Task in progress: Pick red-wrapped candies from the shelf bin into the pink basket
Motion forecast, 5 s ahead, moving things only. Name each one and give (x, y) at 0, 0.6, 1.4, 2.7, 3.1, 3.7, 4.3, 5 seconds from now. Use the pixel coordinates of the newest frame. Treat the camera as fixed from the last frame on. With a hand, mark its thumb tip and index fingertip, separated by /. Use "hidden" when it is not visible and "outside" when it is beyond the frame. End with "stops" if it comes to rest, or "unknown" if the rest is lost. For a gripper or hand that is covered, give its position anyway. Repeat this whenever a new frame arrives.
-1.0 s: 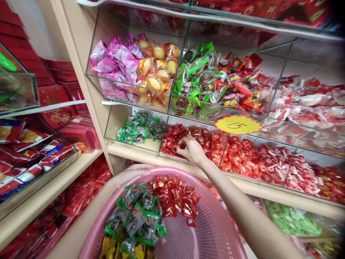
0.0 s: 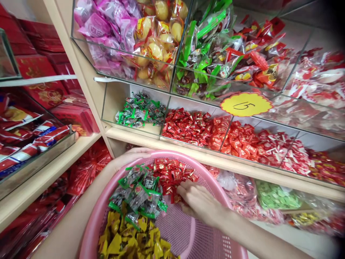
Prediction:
right hand: (185, 200)/(182, 200) (175, 191)/(176, 190) (181, 176)/(180, 176) (186, 196)/(180, 194) (184, 192)/(179, 190) (177, 205)/(173, 200) (185, 193)/(184, 194) (181, 188)/(178, 187)

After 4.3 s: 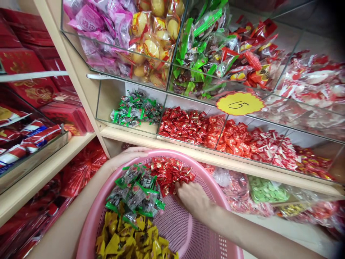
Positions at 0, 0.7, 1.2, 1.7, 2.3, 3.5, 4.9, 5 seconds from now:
pink plastic basket: (160, 218) (160, 218) (160, 218) (160, 216) (160, 208) (159, 215) (159, 210) (159, 211)
red-wrapped candy: hidden hidden hidden hidden (178, 132) (177, 183) hidden hidden
right hand: (182, 191)/(180, 192) (178, 187)/(175, 185) (180, 187)/(174, 186) (173, 189)/(171, 189) (178, 135)/(180, 136) (182, 183)/(181, 186) (168, 132)/(170, 131) (169, 132)/(171, 132)

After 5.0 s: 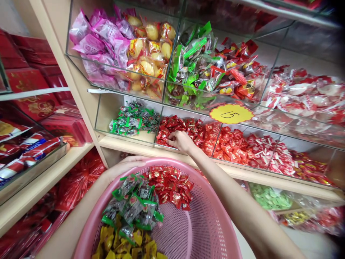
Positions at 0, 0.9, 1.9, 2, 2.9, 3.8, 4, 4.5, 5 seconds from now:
pink plastic basket: (158, 224) (158, 225) (158, 221) (158, 219) (157, 219) (157, 218) (158, 218) (159, 214) (158, 221)
red-wrapped candy: (170, 139) (181, 200) (174, 196) hidden hidden hidden hidden hidden hidden
red-wrapped candy: hidden hidden hidden hidden (178, 136) (178, 185) (175, 183) hidden hidden
red-wrapped candy: hidden hidden hidden hidden hidden hidden hidden (179, 136) (188, 137)
right hand: (167, 141)/(169, 141) (186, 206)/(183, 203) (177, 197)/(178, 195) (173, 189)/(180, 187) (176, 138)/(178, 135) (181, 189)/(179, 185) (176, 188)/(175, 184) (177, 136)/(182, 140) (186, 136)/(192, 142)

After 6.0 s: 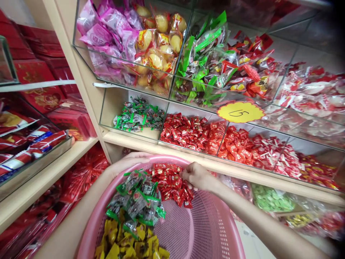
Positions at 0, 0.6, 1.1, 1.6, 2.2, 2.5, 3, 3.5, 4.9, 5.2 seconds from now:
pink plastic basket: (161, 222) (161, 223) (161, 222) (161, 214) (162, 221) (161, 220) stops
red-wrapped candy: (183, 176) (184, 175) (175, 180) hidden hidden hidden hidden hidden hidden hidden
red-wrapped candy: hidden hidden hidden hidden (176, 133) (182, 146) (177, 178) (175, 175) hidden hidden
red-wrapped candy: hidden hidden hidden hidden hidden hidden hidden hidden (190, 139) (183, 164)
right hand: (182, 177)/(187, 183) (184, 174)/(187, 183) (176, 184)/(177, 180) (174, 160)/(177, 161) (174, 136)/(178, 135) (183, 153)/(184, 149) (176, 183)/(176, 179) (174, 180)/(177, 178) (189, 142)/(192, 142) (186, 171)/(189, 167)

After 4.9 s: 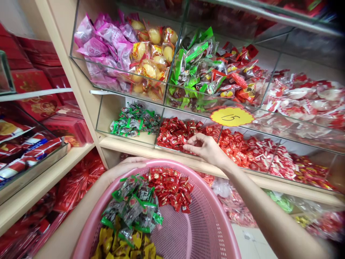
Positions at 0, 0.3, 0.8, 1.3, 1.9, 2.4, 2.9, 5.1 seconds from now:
red-wrapped candy: (185, 144) (180, 169) (184, 174) (186, 176) (188, 176) (182, 174) hidden hidden
red-wrapped candy: hidden hidden hidden hidden hidden hidden (178, 141) (164, 206)
right hand: (185, 147)/(188, 147) (182, 175)/(186, 172) (183, 178)/(184, 173) (188, 179)/(187, 175) (190, 179)/(189, 175) (186, 175)/(184, 172) (178, 145)/(175, 141) (172, 213)/(167, 216)

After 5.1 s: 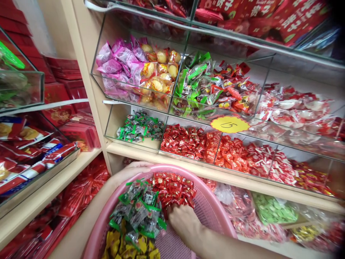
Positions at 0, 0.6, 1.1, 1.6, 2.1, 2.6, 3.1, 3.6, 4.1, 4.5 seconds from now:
pink plastic basket: (164, 228) (165, 224) (166, 233) (165, 238) (164, 240) (165, 239) (164, 239) (164, 240) (164, 232) (164, 226)
red-wrapped candy: hidden (174, 138) (177, 140) (189, 220) (186, 215) (184, 214) (185, 215) (184, 219) hidden hidden
right hand: (176, 218)/(171, 221) (173, 140)/(176, 139) (175, 143)/(178, 141) (195, 227)/(192, 223) (192, 222)/(185, 214) (189, 221)/(185, 217) (187, 213)/(188, 216) (190, 228)/(188, 230) unknown

